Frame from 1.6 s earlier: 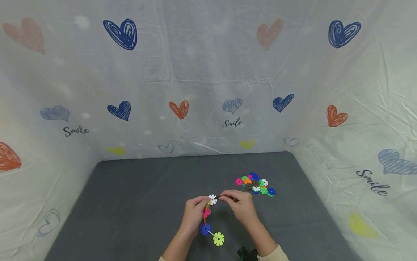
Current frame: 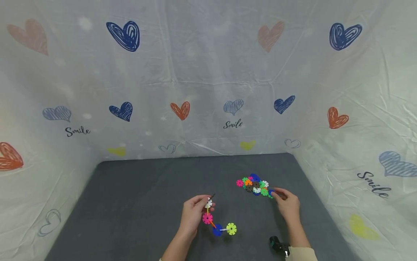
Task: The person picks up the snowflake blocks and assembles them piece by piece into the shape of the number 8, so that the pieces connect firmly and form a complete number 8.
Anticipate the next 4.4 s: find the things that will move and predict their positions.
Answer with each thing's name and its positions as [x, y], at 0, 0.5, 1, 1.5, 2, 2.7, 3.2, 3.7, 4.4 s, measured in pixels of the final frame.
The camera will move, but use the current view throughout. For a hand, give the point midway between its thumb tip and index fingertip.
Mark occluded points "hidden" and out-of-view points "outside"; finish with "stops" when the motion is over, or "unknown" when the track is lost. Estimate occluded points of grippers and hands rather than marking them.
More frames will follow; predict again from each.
blue snowflake block: [271, 192] [271, 192] [264, 191] [241, 192] [224, 197] [222, 196] [223, 198] [222, 198] [225, 196]
right hand: [272, 191] [272, 194] [264, 191] [241, 191] [224, 196] [223, 196] [224, 198] stops

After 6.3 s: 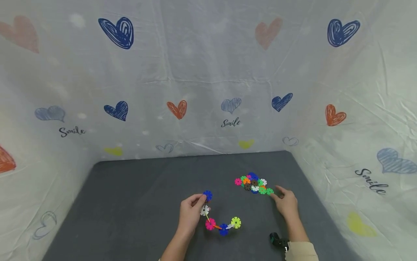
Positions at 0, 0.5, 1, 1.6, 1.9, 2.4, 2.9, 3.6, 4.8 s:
green snowflake block: [270, 191] [270, 192] [271, 194] [247, 189] [230, 192] [219, 193] [219, 194] [216, 193] [211, 193]
right hand: [273, 190] [273, 193] [271, 196] [247, 192] [230, 194] [219, 195] [219, 197] [219, 196] [260, 189]

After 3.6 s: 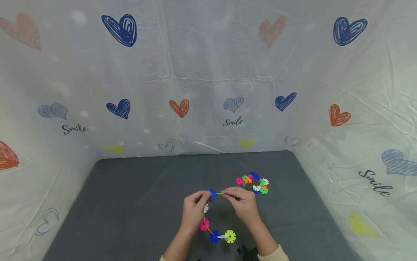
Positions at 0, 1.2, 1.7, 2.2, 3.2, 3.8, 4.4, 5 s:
multicolored snowflake block chain: [205, 225] [216, 224] [212, 225] [209, 224] [207, 225] [208, 225] [222, 230] [223, 227]
blue snowflake block: [212, 195] [211, 199] [209, 200] [209, 199] hidden hidden [212, 211] [205, 207]
green snowflake block: [219, 193] [213, 193] [212, 193] [213, 194] [217, 197] [217, 199] [215, 205] [206, 200]
green snowflake block: [264, 191] [264, 190] [264, 190] [260, 188] [224, 193] [222, 194] [219, 198] [208, 192]
right hand: [220, 195] [262, 189] [264, 191] [259, 190] [224, 192] [224, 194] [227, 190] [264, 187]

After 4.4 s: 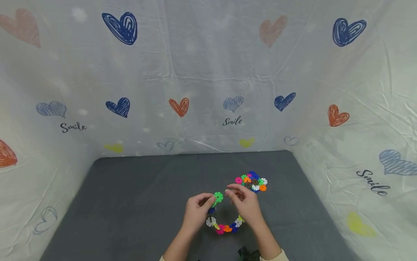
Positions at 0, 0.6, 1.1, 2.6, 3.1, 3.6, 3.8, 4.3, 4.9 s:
multicolored snowflake block chain: [221, 229] [222, 226] [220, 227] [215, 232] [216, 236] [223, 227] stops
blue snowflake block: [212, 210] [204, 206] [203, 207] [205, 208] [207, 209] [204, 212] stops
green snowflake block: [214, 204] [205, 199] [205, 200] [208, 201] [206, 203] [204, 205] stops
green snowflake block: [218, 197] [207, 191] [207, 192] [212, 194] [212, 196] [207, 198] stops
orange snowflake block: [263, 188] [263, 187] [261, 189] [220, 193] [220, 195] [211, 192] stops
white snowflake block: [255, 187] [255, 187] [255, 187] [255, 187] [255, 187] [253, 190] [252, 191] [252, 195] [253, 190]
left hand: [215, 197] [204, 192] [203, 192] [208, 193] [210, 194] [206, 192] stops
right hand: [227, 189] [263, 186] [263, 192] [218, 195] [217, 197] [244, 186] [250, 191] [253, 196] [251, 188]

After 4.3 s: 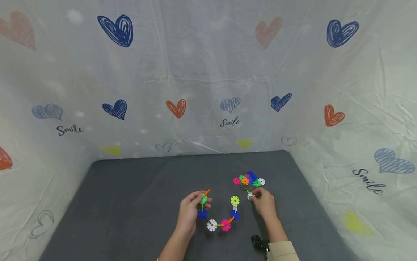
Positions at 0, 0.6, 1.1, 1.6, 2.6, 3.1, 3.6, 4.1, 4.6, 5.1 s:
multicolored snowflake block chain: [225, 225] [224, 228] [216, 225] [216, 228] [213, 224] [213, 223] [215, 220] [224, 228] [228, 225] [230, 226]
blue snowflake block: [203, 215] [202, 215] [201, 212] [202, 213] hidden hidden hidden [204, 223] stops
green snowflake block: [203, 207] [202, 208] hidden hidden hidden hidden hidden [205, 218] [202, 217] [201, 216]
green snowflake block: [204, 199] [204, 200] [204, 199] [208, 200] [203, 197] [203, 198] [204, 202] [206, 211] [200, 209] [200, 208]
orange snowflake block: [207, 193] [207, 193] [208, 192] [212, 195] [213, 197] [214, 198] [215, 200] [211, 205] [202, 201] [202, 200]
white snowflake block: [250, 196] [250, 190] [230, 191] [220, 193] [220, 193] [219, 194] [217, 195] [215, 198] [205, 193] [205, 192]
left hand: [202, 193] [203, 193] [204, 191] [208, 193] [210, 196] [210, 198] [215, 197] [212, 199] [203, 195] [201, 194]
right hand: [251, 196] [248, 189] [230, 189] [220, 190] [221, 191] [220, 193] [219, 194] [233, 184] [251, 187] [250, 190]

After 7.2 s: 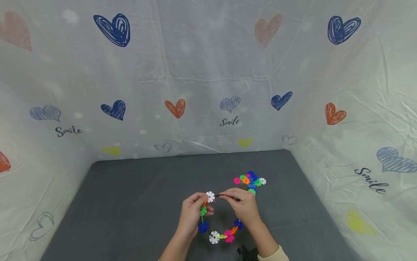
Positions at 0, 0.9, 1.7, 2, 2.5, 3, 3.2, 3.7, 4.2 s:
multicolored snowflake block chain: [229, 236] [231, 230] [228, 227] [230, 230] [230, 231] [222, 222] [221, 220] [221, 213] [221, 215]
blue snowflake block: [203, 227] [209, 233] [205, 229] [205, 230] [205, 231] [201, 224] [201, 221] [204, 217] [203, 217]
green snowflake block: [202, 219] [208, 226] [203, 222] [202, 223] [202, 224] hidden hidden hidden hidden
green snowflake block: [203, 211] [206, 219] [202, 216] [201, 216] [201, 216] hidden hidden hidden hidden
green snowflake block: [251, 191] [251, 191] [254, 195] [247, 194] [235, 193] [220, 195] stops
right hand: [219, 197] [218, 196] [253, 194] [247, 193] [234, 191] [220, 194] [221, 194] stops

